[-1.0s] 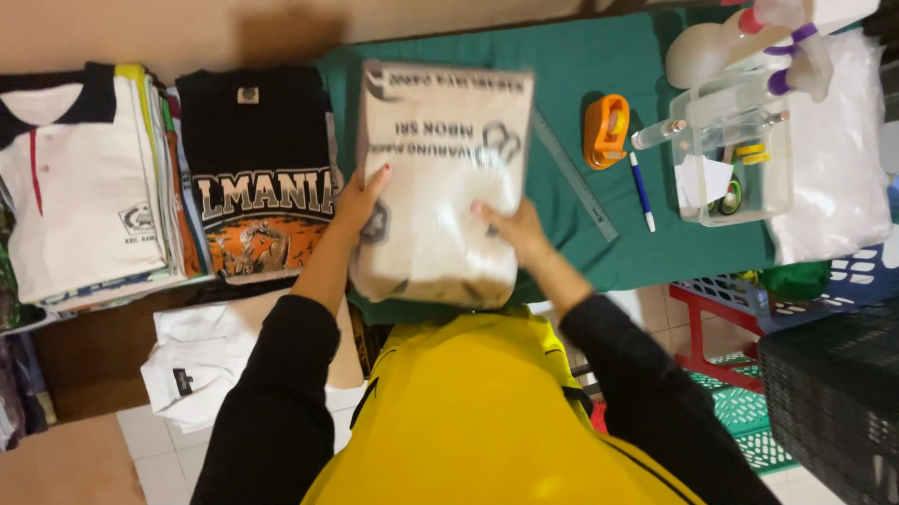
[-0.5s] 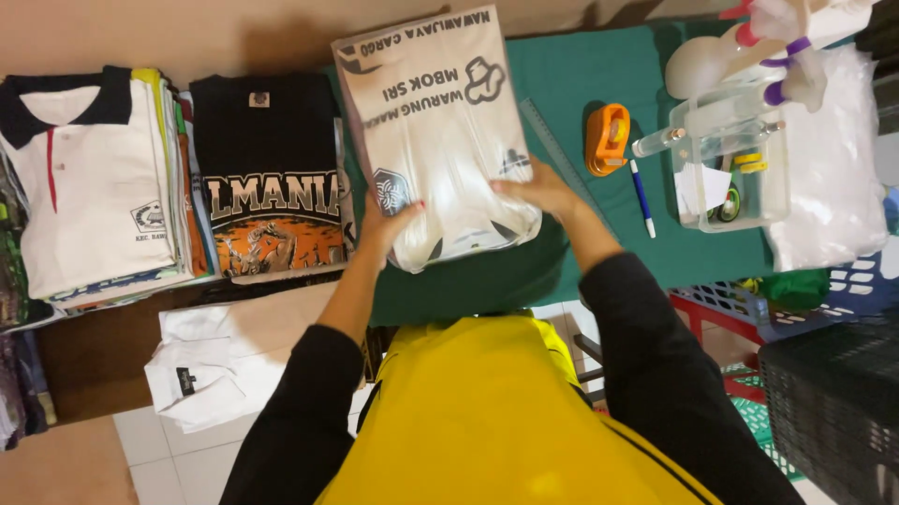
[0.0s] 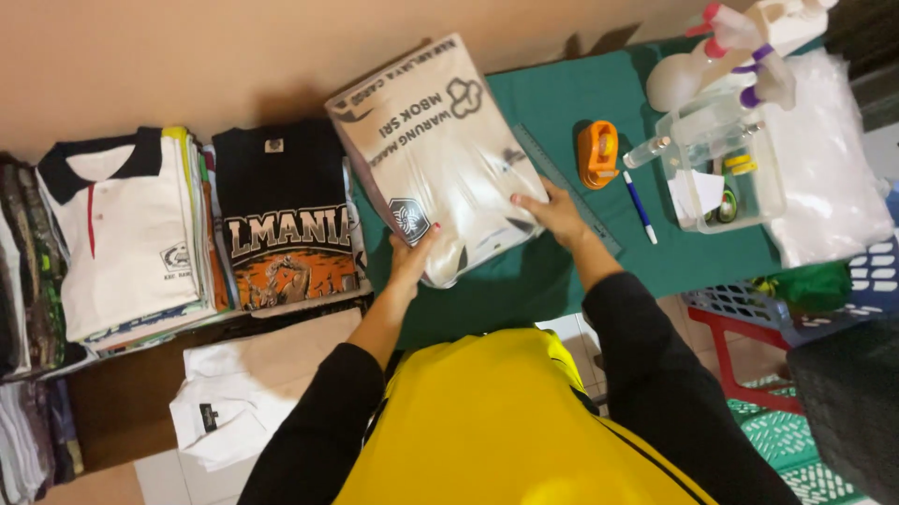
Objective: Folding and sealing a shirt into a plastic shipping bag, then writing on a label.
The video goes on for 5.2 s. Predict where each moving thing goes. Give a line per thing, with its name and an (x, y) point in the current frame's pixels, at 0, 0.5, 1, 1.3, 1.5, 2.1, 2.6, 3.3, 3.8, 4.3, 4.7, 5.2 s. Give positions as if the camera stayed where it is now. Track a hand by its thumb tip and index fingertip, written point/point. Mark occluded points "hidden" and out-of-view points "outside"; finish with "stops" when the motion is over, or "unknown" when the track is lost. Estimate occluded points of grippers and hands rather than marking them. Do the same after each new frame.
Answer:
beige printed shirt in clear plastic bag: (437, 159) (437, 156) (464, 173) stops
small white paper label: (698, 192) (698, 192) (698, 192) (700, 189) (693, 186) (626, 240) (552, 253) (590, 245) (590, 245) (590, 245) (576, 239) (567, 230)
blue and white pen: (639, 206) (639, 206) (639, 206) (639, 206) (639, 206) (639, 206) (592, 206) (582, 249) (644, 185) (640, 278) (624, 259) (576, 234)
left hand: (437, 231)/(403, 228) (441, 286)/(422, 264) (524, 295)/(524, 274) (564, 325)/(569, 314) (576, 324)/(579, 316) (613, 259)/(604, 245) (519, 268)/(507, 246) (571, 281)/(570, 293) (543, 302)/(524, 311) (545, 298)/(540, 282) (544, 277)/(545, 253) (533, 285)/(539, 260)
right hand: (516, 200)/(522, 178) (546, 256)/(566, 234) (648, 266)/(655, 258) (723, 193)/(730, 168) (709, 192)/(717, 162) (628, 248)/(639, 247) (602, 216)/(602, 200) (577, 251)/(572, 260) (644, 182)/(634, 189) (622, 270)/(618, 267) (601, 257)/(604, 250) (554, 234)/(562, 230)

